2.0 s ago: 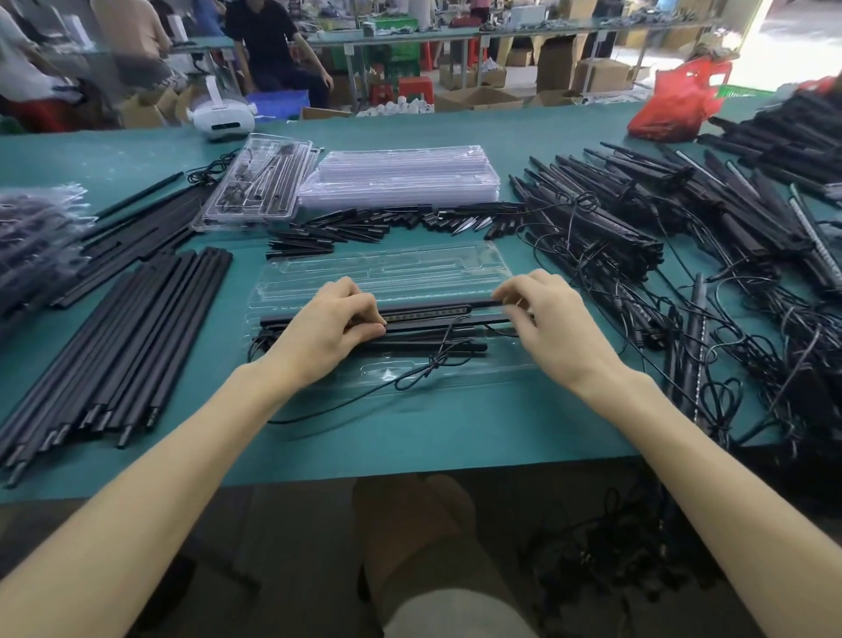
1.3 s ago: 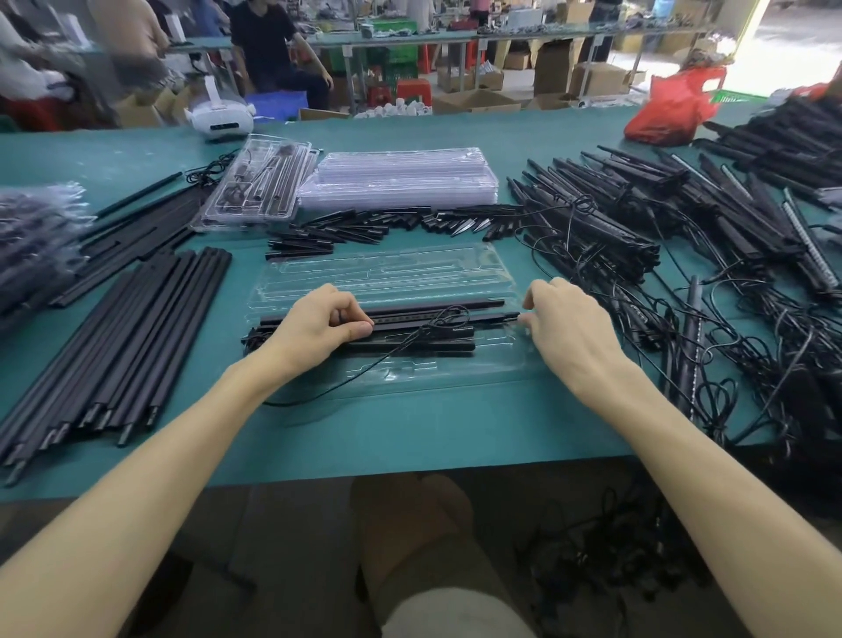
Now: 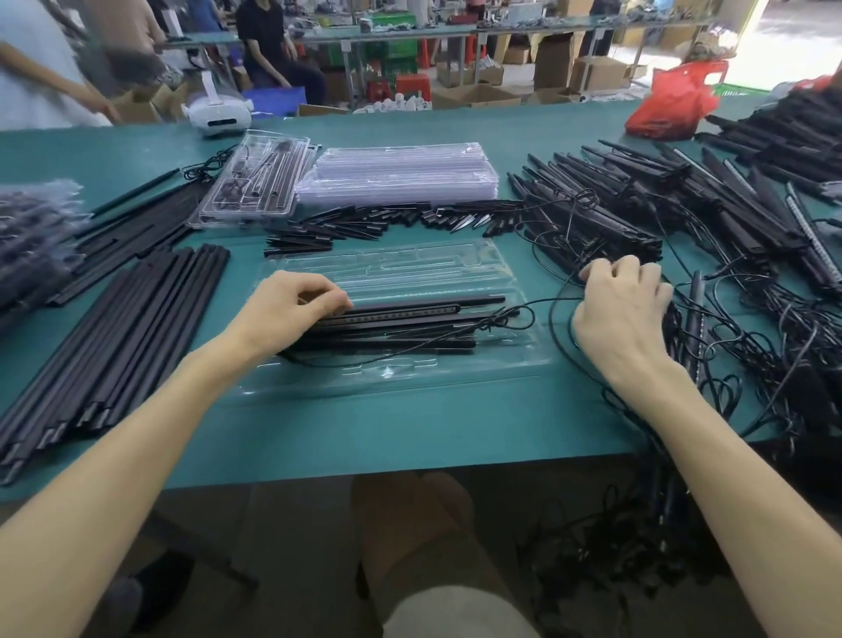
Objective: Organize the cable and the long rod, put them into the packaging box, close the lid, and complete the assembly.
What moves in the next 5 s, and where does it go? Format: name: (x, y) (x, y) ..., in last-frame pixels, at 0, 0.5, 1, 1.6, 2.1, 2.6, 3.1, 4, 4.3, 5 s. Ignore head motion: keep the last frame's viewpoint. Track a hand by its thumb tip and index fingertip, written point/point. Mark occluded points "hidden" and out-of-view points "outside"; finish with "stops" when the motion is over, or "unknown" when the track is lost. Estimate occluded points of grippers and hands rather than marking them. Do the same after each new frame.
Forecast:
black cable with inline switch: (516, 316) (394, 352) (408, 324) (484, 335) (492, 336) (489, 343) (487, 344) (540, 345) (538, 342) (537, 336)
black folding LED light bar: (388, 321) (388, 320) (389, 323) (390, 320) (389, 320) (387, 322) (357, 325) (369, 327) (369, 323) (357, 325)
left hand: (346, 297)/(351, 311) (333, 278)/(342, 297) (302, 276)/(327, 308) (337, 321)/(332, 318) (329, 313)/(332, 313) (278, 319)/(327, 313) (453, 330)/(454, 314) (449, 328)/(461, 307) (448, 328)/(466, 314) (441, 326)/(460, 310)
right hand: (606, 301)/(601, 280) (399, 346)/(398, 322) (454, 306)/(464, 308) (497, 331)/(504, 337) (505, 325)/(510, 329) (497, 341)/(516, 343) (494, 338)/(510, 340) (583, 337)/(577, 305) (580, 329)/(587, 326) (559, 279)/(563, 281)

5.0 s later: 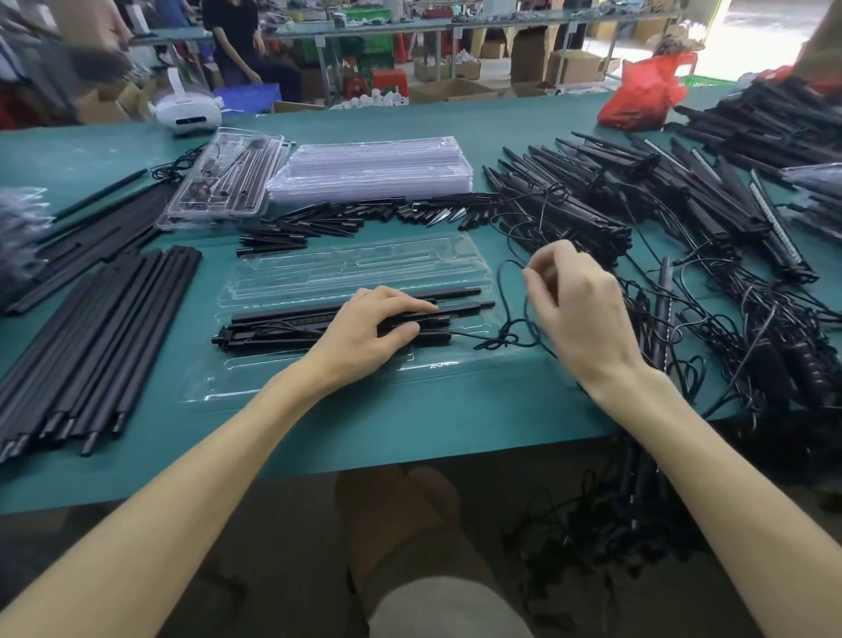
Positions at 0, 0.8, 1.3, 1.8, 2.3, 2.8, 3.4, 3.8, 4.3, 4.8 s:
black cable with inline switch: (510, 329) (440, 374) (450, 359) (455, 301) (364, 267) (402, 291) (382, 313) (353, 298) (331, 285) (359, 345)
left hand: (416, 322)/(435, 306) (410, 313)/(410, 342) (409, 304)/(411, 330) (421, 327)/(424, 339) (411, 323)/(415, 337) (394, 305)/(409, 325) (390, 325)/(386, 314) (350, 306)/(352, 299) (321, 293)/(329, 283) (359, 358)/(356, 347)
right hand: (530, 271)/(534, 273) (443, 299)/(434, 294) (490, 291)/(471, 265) (463, 251)/(483, 226) (380, 263)/(352, 258) (406, 298)/(392, 282) (392, 323)/(384, 300) (415, 359)/(434, 325) (446, 361)/(457, 328) (451, 313)/(464, 300)

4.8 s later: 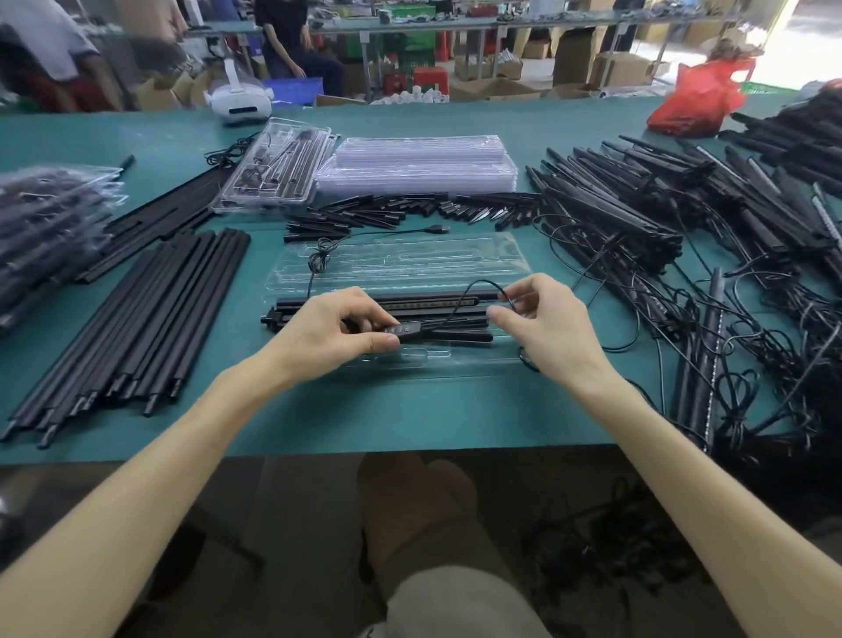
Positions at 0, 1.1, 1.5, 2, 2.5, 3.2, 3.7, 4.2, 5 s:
black cable with inline switch: (399, 330) (401, 356) (404, 356) (406, 356) (420, 351) (429, 348) stops
left hand: (399, 342)/(396, 331) (407, 351)/(400, 346) (409, 353)/(397, 349) (401, 355)/(395, 342) (444, 329)/(444, 317) (473, 320)/(468, 317) (476, 316)/(473, 316) (471, 317)/(471, 315) (461, 311)/(464, 322)
right hand: (491, 306)/(505, 294) (495, 312)/(496, 303) (493, 313)/(493, 304) (488, 309)/(491, 306) (485, 304)/(486, 310) (494, 314)/(484, 306) (513, 383)/(534, 321) (542, 302)/(524, 303) (485, 343)/(494, 322)

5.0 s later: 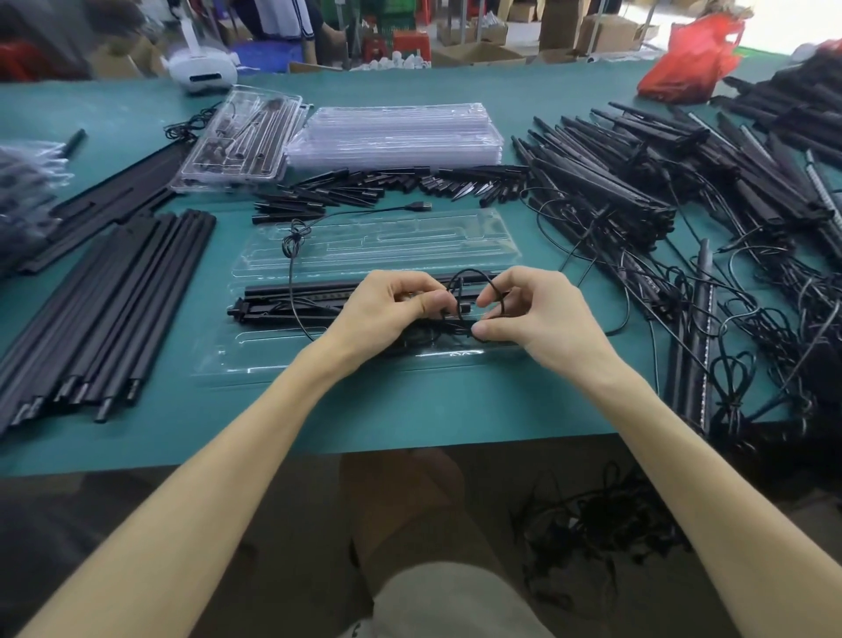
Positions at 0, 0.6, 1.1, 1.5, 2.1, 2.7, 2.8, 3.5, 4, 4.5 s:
left hand: (448, 297)/(452, 308) (460, 309)/(444, 292) (466, 322)/(453, 267) (464, 320)/(460, 278) (450, 294)/(468, 289) (442, 309)/(469, 307) (440, 311)/(472, 308) (435, 315)/(449, 308) (448, 322)/(452, 312) (449, 310)/(446, 303)
right hand: (474, 331)/(484, 309) (473, 328)/(463, 260) (483, 326)/(462, 283) (486, 313)/(462, 288) (487, 331)/(486, 306) (488, 339)/(503, 297) (487, 339)/(489, 302) (491, 329)/(484, 322) (496, 330)/(486, 314) (500, 333)/(481, 303)

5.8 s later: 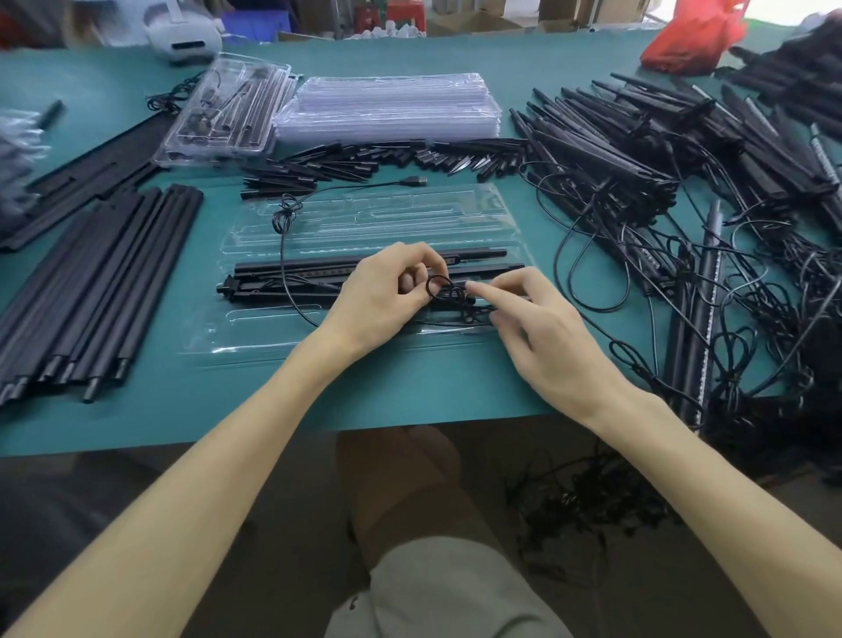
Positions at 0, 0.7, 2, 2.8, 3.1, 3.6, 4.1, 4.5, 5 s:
black cable with inline switch: (414, 322) (417, 321) (420, 320) (424, 322) (427, 323) (425, 323) (433, 329) stops
left hand: (441, 283)/(445, 279) (430, 287)/(449, 283) (431, 280)/(449, 280) (455, 254)/(445, 288) (458, 282)/(446, 291) (459, 286)/(448, 294) (473, 307)/(448, 295) (477, 303)/(449, 298) (485, 311)/(444, 296)
right hand: (500, 313)/(475, 281) (498, 315)/(474, 279) (490, 284)/(480, 280) (488, 290)/(501, 306) (488, 290)/(501, 308) (484, 302)/(507, 310) (476, 331)/(498, 316) (481, 325)/(501, 317) (486, 319)/(502, 311)

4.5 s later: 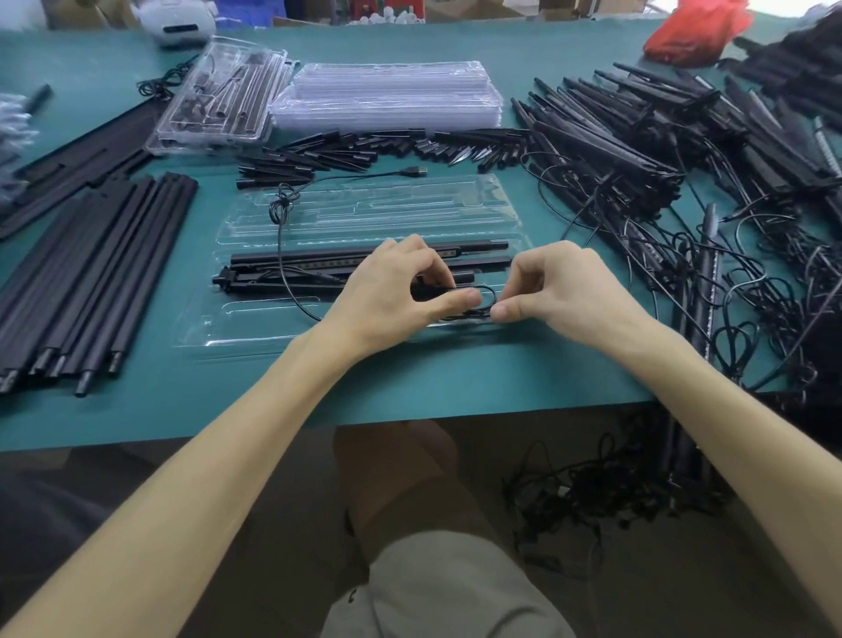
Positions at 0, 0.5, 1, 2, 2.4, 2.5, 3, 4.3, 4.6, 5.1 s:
black cable with inline switch: (441, 320) (437, 320) (446, 318) (377, 319) stops
clear plastic clamshell box: (370, 253) (370, 253) (370, 253) (370, 253) (370, 253) (370, 253) (370, 253) (377, 251) (376, 239) (378, 230)
left hand: (480, 296)/(451, 290) (488, 304)/(446, 288) (484, 292)/(446, 285) (402, 221)/(404, 227) (302, 211)/(299, 193) (283, 194)/(290, 178) (152, 262)/(175, 218) (267, 188)/(241, 201) (240, 155)/(237, 152) (218, 148)/(221, 185)
right hand: (484, 318)/(504, 310) (488, 312)/(505, 303) (482, 293)/(490, 291) (427, 360)/(485, 277) (431, 356)/(489, 273) (431, 358)/(488, 275) (432, 356)/(487, 273) stops

